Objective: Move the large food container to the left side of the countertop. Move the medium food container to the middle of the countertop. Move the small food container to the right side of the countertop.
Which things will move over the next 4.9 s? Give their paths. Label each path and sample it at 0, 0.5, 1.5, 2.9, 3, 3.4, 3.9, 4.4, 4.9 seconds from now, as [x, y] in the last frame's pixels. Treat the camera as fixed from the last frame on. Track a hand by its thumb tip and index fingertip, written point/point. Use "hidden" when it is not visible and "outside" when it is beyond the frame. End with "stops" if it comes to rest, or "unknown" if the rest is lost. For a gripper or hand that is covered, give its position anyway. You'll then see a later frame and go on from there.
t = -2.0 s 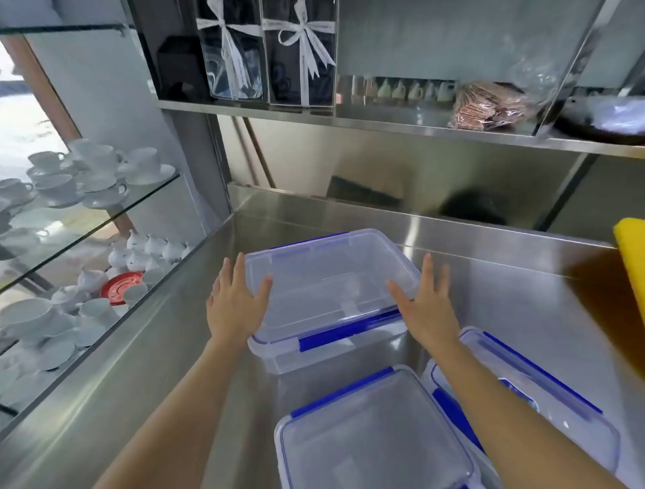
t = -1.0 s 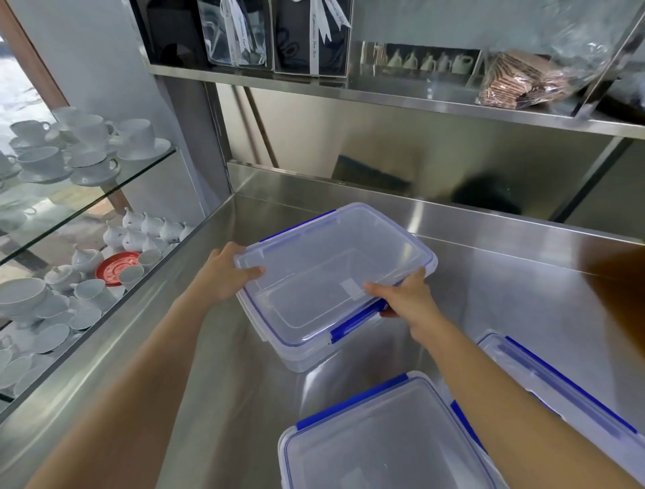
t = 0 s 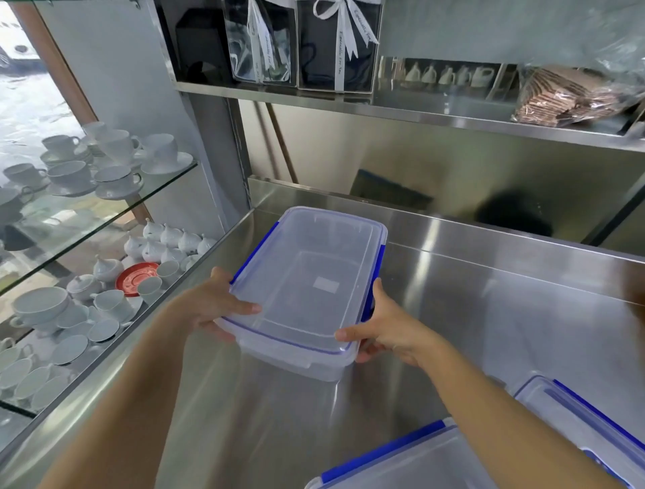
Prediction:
large clear food container with blue clips: [307, 287] [299, 254] [288, 251] stops
plain smaller clear food container with blue clips: [408, 466] [408, 466] outside [412, 283] [412, 275] [417, 260] [432, 266] stops
clear food container with blue label: [590, 439] [590, 439] [590, 439] [590, 439] [590, 439] [590, 439] [590, 439] [581, 443] [542, 374]
left hand: [262, 310]/[241, 286] [260, 264]/[227, 246] [384, 419]/[372, 400] [395, 313]/[386, 292] [396, 305]/[386, 279] [412, 315]/[382, 259] [511, 399]/[459, 379] [545, 430]/[532, 425] [546, 438]/[500, 341]
right hand: [331, 339]/[352, 279] [323, 278]/[346, 264] [405, 463]/[391, 432] [427, 334]/[444, 303] [425, 322]/[446, 297] [424, 297]/[452, 271] [527, 353]/[531, 304] [618, 404]/outside [571, 468]/[574, 354]

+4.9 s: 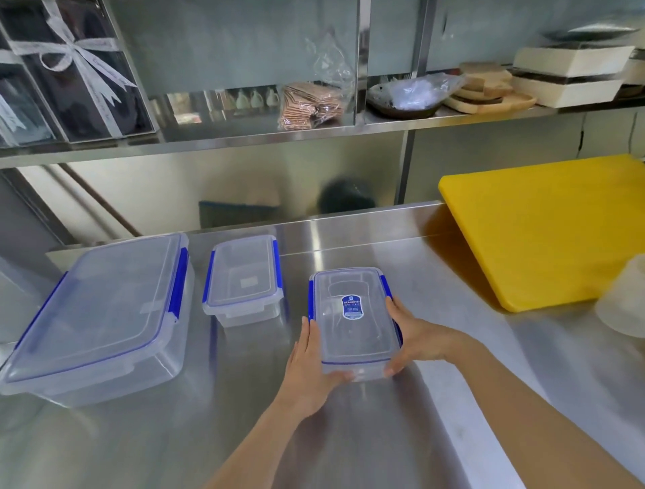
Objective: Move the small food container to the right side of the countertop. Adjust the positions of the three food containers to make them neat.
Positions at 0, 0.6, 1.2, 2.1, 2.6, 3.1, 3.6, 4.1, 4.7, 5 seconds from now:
large clear food container with blue clips: [104, 315] [104, 315] [104, 315] [104, 315] [104, 315] [104, 315] [104, 315] [104, 315] [124, 312] [139, 310]
plain smaller clear food container with blue clips: [244, 278] [244, 278] [244, 278] [244, 278] [245, 267] [290, 264] [296, 265] stops
clear food container with blue label: [353, 321] [321, 266] [352, 260] [391, 249] [419, 255] stops
left hand: [360, 369]/[318, 309] [313, 307]/[303, 288] [356, 296]/[343, 272] [375, 272]/[364, 247] [232, 285]/[209, 275] [278, 276]/[266, 266] [283, 273]/[267, 262] [135, 257]/[126, 256] [51, 331]/[40, 331] [67, 323]/[61, 323]
right hand: [379, 382]/[372, 294] [343, 295]/[342, 265] [374, 271]/[377, 256] [417, 247]/[433, 235] [263, 274]/[268, 256] [315, 274]/[314, 256] [319, 273]/[321, 257] [258, 265]/[264, 255] [156, 317]/[177, 308] [167, 318]/[190, 305]

